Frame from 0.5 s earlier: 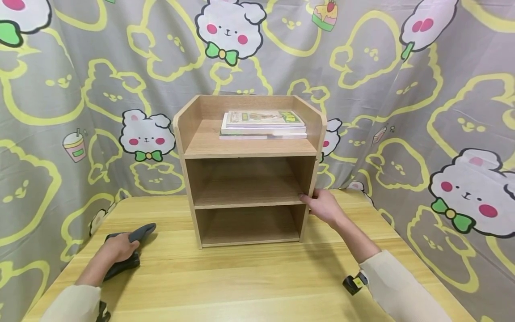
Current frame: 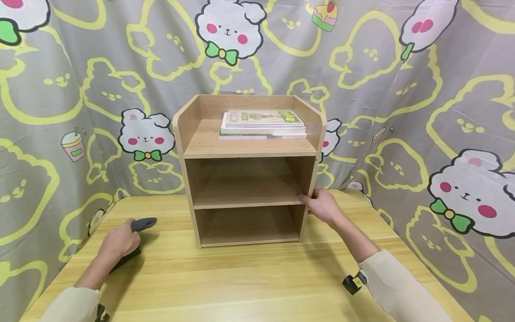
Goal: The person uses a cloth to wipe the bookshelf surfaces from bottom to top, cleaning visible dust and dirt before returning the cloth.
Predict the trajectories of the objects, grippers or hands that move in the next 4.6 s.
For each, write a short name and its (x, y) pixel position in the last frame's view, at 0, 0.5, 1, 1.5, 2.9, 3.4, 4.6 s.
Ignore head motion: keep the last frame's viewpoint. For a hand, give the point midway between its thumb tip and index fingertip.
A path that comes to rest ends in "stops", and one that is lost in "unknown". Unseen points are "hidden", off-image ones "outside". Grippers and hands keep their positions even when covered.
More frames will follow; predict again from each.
dark blue cloth: (132, 240) (159, 247) (194, 257) (229, 228) (222, 234) (239, 235) (276, 236)

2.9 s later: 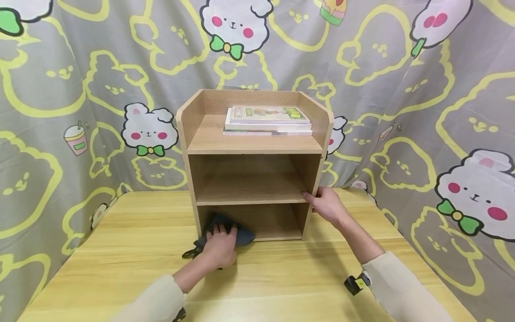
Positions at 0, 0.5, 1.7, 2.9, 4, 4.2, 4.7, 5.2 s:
dark blue cloth: (225, 232) (241, 233) (279, 235) (225, 235) (259, 233) (270, 233) (279, 233) (279, 235)
left hand: (233, 239) (255, 239) (295, 245) (231, 242) (275, 242) (283, 242) (297, 243) (294, 246)

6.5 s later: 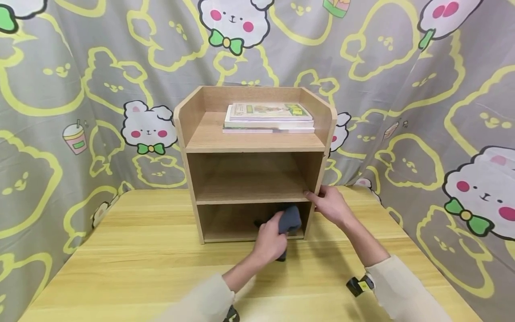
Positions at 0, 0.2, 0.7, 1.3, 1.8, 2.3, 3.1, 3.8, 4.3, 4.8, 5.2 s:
dark blue cloth: (286, 225) (301, 224) (290, 227) (286, 235) (297, 236) (307, 226) (287, 232) (294, 232) (297, 221) (280, 232) (286, 234)
left hand: (288, 225) (300, 221) (294, 227) (299, 242) (306, 226) (308, 215) (298, 237) (300, 228) (299, 219) (294, 241) (299, 238)

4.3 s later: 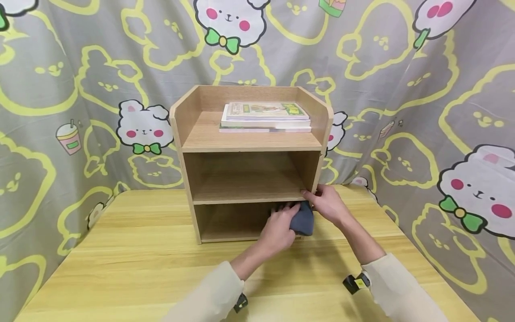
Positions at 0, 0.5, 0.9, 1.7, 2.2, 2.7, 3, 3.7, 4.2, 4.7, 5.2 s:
dark blue cloth: (295, 220) (277, 231) (283, 233) (293, 225) (287, 231) (253, 223) (246, 233) (247, 236) stops
left hand: (296, 219) (291, 240) (296, 237) (302, 214) (291, 226) (265, 225) (261, 241) (260, 233) (230, 199) (181, 172) (194, 184)

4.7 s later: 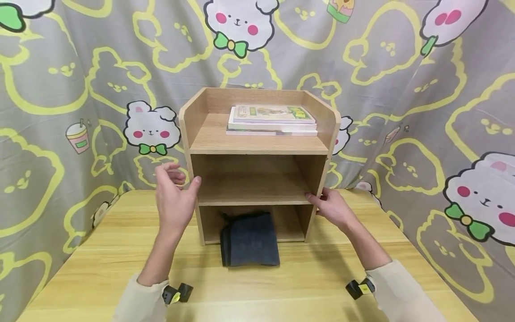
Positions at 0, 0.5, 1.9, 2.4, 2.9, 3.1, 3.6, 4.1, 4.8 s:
dark blue cloth: (250, 240) (250, 240) (250, 240) (250, 240) (247, 238) (248, 238) (247, 236) (244, 233) (226, 238)
left hand: (188, 173) (201, 185) (202, 194) stops
right hand: (309, 195) (309, 195) (306, 216) (261, 234) (248, 247) (244, 248) (241, 248) (235, 240) (214, 250)

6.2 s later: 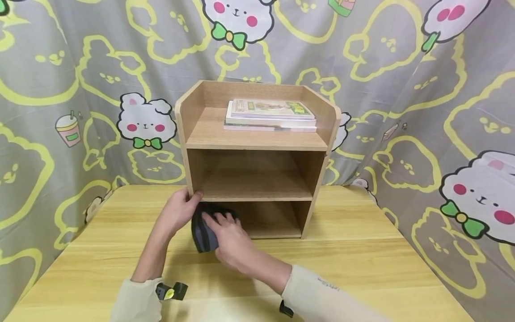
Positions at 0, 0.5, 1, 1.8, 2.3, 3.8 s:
dark blue cloth: (213, 227) (227, 234) (220, 234) (208, 229) (203, 224) (218, 235)
right hand: (212, 231) (214, 248) (207, 241) (200, 227) (199, 225) (202, 234)

